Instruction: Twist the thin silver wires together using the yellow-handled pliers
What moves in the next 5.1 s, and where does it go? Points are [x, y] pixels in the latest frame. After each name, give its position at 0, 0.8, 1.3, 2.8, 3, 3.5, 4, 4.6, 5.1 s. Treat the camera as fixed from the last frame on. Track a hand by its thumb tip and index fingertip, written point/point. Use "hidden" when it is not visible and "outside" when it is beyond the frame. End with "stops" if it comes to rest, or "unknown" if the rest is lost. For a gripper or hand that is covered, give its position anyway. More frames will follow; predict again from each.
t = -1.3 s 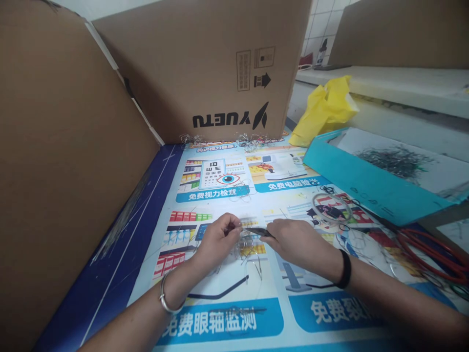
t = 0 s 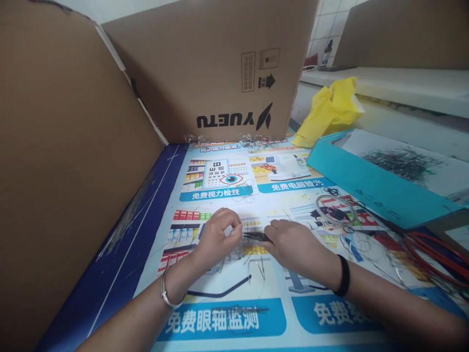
yellow-handled pliers: [264, 238] [261, 238] [264, 238] [272, 244] [271, 245] [270, 246] [270, 246] [269, 246] [267, 243]
tangled bundle of silver wires: [243, 247] [243, 252] [244, 252] [252, 261] [252, 264] [250, 263] stops
left hand: [238, 226]/[238, 235] [245, 231]/[240, 242] [248, 229]/[251, 233] [239, 233]/[247, 241] [241, 234]/[249, 241] [245, 237]/[249, 238] [246, 236]/[250, 239] [247, 244]/[248, 248] [242, 240]/[243, 247]
right hand: [262, 240]/[271, 241] [276, 237]/[273, 242] [279, 237]/[277, 242] [293, 246]/[287, 251] [293, 249]/[287, 254] [288, 246]/[285, 251] [282, 250]/[283, 251] [289, 249]/[284, 251] [279, 245]/[280, 247]

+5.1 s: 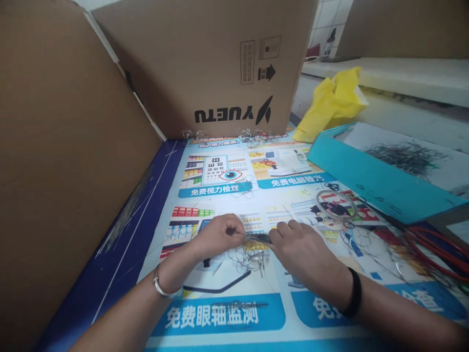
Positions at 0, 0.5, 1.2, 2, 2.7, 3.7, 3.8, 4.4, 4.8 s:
yellow-handled pliers: [267, 239] [265, 235] [264, 233] [262, 230] [266, 232] [265, 232] [265, 231] [262, 225] [254, 218]
tangled bundle of silver wires: [248, 256] [247, 254] [245, 250] [243, 250] [244, 247] [244, 246] [244, 246] [242, 238] [237, 231]
left hand: [241, 236]/[243, 243] [239, 235]/[241, 240] [238, 232]/[239, 237] [239, 232]/[245, 234] [238, 229]/[240, 234] [241, 227]/[243, 235] [241, 227]/[244, 234] [238, 219]/[241, 224] [234, 213]/[236, 216]
right hand: [279, 241]/[279, 243] [278, 238]/[277, 239] [270, 236]/[274, 237] [264, 234]/[271, 235] [268, 234]/[275, 235] [274, 235]/[276, 237] [273, 235]/[276, 237] [269, 228]/[272, 231] [258, 222]/[264, 222]

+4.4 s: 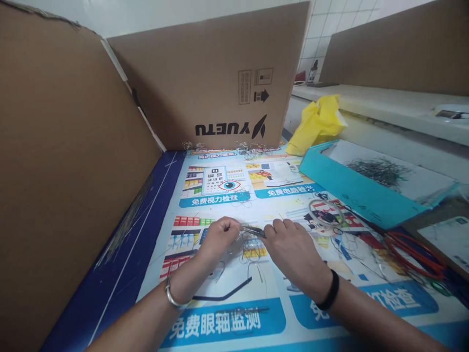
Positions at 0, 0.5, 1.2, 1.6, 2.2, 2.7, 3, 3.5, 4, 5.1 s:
yellow-handled pliers: [262, 233] [254, 226] [252, 225] [252, 225] [255, 227] [256, 228] [256, 228] [256, 226] [261, 227] [261, 228]
right hand: [268, 235]/[271, 238] [258, 230]/[263, 230] [254, 229]/[260, 228] [260, 227]/[261, 229] [256, 232]/[262, 234] [258, 232]/[263, 233] [263, 231]/[265, 232] [266, 230]/[264, 231] [263, 231]/[269, 232] [265, 231]/[269, 233]

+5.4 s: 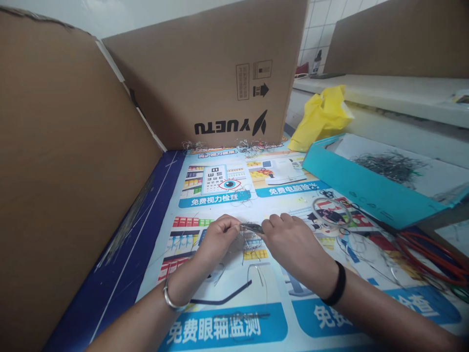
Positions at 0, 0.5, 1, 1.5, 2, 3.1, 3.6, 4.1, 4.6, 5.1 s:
yellow-handled pliers: [260, 229] [259, 230] [262, 230] [263, 234] [264, 234] [268, 246] [265, 250] [268, 258] [273, 275] [271, 279]
tangled bundle of silver wires: [245, 242] [244, 242] [245, 243] [244, 243] [246, 243] [243, 228] [244, 231] [246, 237] stops
left hand: [239, 227]/[243, 233] [239, 228]/[243, 233] [242, 228]/[243, 234] [240, 227]/[247, 232] [250, 241]/[244, 238] [232, 223]/[233, 227] [234, 225]/[235, 227] [237, 228]/[238, 227] stops
right hand: [268, 233]/[269, 236] [270, 233]/[270, 236] [265, 234]/[272, 238] [265, 236]/[271, 240] [264, 235]/[270, 239] [269, 251]/[277, 248] [276, 253]/[275, 255] [272, 264]/[283, 263] [274, 281]/[287, 280] [275, 284]/[285, 283]

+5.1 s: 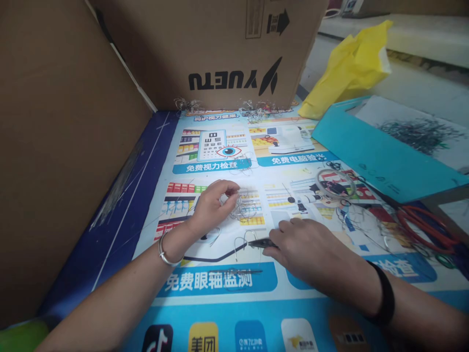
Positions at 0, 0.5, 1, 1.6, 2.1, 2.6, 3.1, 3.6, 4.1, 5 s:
yellow-handled pliers: [267, 242] [271, 238] [269, 244] [266, 244] [283, 206] [283, 208] [253, 230] stops
short thin silver wire: [240, 242] [240, 242] [240, 242] [243, 244] [256, 196] [254, 202] [230, 211] [235, 209] [237, 211] [238, 213]
left hand: [235, 196]/[239, 192] [237, 198]/[242, 192] [238, 197]/[240, 187] [233, 200]/[239, 202] [241, 200]/[244, 203] [244, 201]/[242, 210] [231, 196]/[233, 208] stops
right hand: [270, 247]/[280, 246] [273, 243]/[287, 243] [270, 249]/[282, 246] [274, 247]/[281, 249] [286, 212]/[299, 215] [282, 214]/[296, 216] [252, 234]/[259, 257] [252, 230]/[259, 257] [251, 231]/[262, 253] [254, 235]/[264, 256]

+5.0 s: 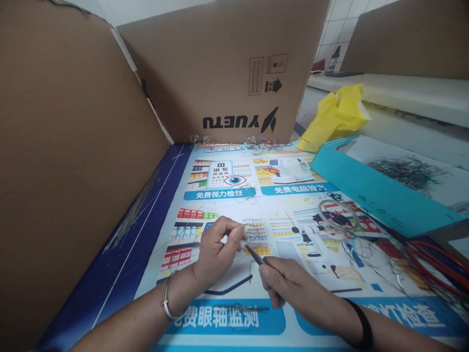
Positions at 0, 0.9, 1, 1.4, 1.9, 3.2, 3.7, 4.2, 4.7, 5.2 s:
yellow-handled pliers: [261, 262] [276, 241] [275, 243] [272, 249] [272, 247] [269, 251] stops
short thin silver wire: [245, 242] [252, 229] [251, 229] [252, 228] [253, 227] [251, 231] [252, 233] [250, 234] [245, 230] [251, 234]
left hand: [240, 228]/[242, 236] [245, 226]/[245, 236] [245, 226]/[246, 235] [242, 231]/[251, 228] [244, 234]/[252, 233] [243, 234]/[249, 235] [245, 239]/[250, 240] [246, 236]/[247, 245] [237, 227]/[240, 233] [246, 237]/[251, 242]
right hand: [259, 265]/[270, 290] [271, 244]/[283, 255] [270, 244]/[282, 254] [273, 247]/[277, 276] [272, 244]/[276, 273] [268, 250]/[273, 275] [266, 250]/[272, 273] [264, 252]/[277, 273] [264, 256]/[276, 279] [266, 252]/[275, 274]

